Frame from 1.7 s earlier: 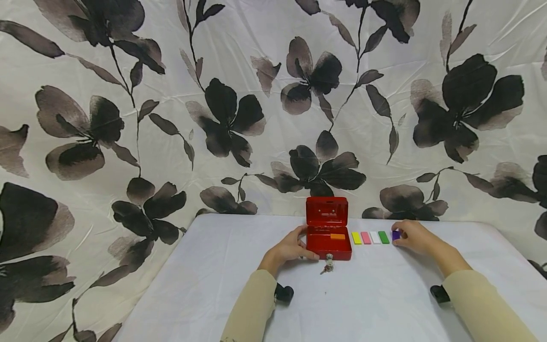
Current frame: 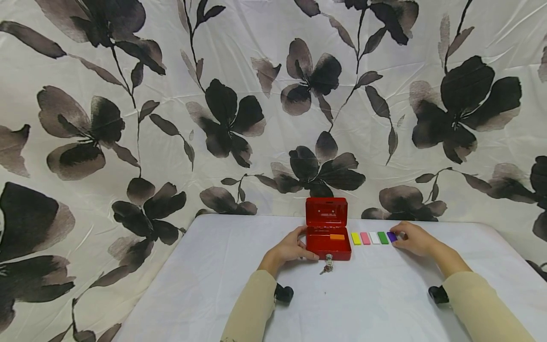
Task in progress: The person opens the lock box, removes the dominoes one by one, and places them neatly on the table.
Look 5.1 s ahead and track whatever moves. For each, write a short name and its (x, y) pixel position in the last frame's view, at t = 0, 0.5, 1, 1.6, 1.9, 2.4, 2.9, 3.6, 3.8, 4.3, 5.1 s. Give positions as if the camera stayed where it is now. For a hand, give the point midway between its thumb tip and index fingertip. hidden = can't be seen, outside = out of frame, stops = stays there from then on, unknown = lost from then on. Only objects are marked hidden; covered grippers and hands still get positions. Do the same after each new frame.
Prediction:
right hand: (381, 237) (382, 237) (389, 238) (383, 239) (370, 239) (347, 237) (332, 238) (329, 242) (327, 242) (324, 244) (320, 243)

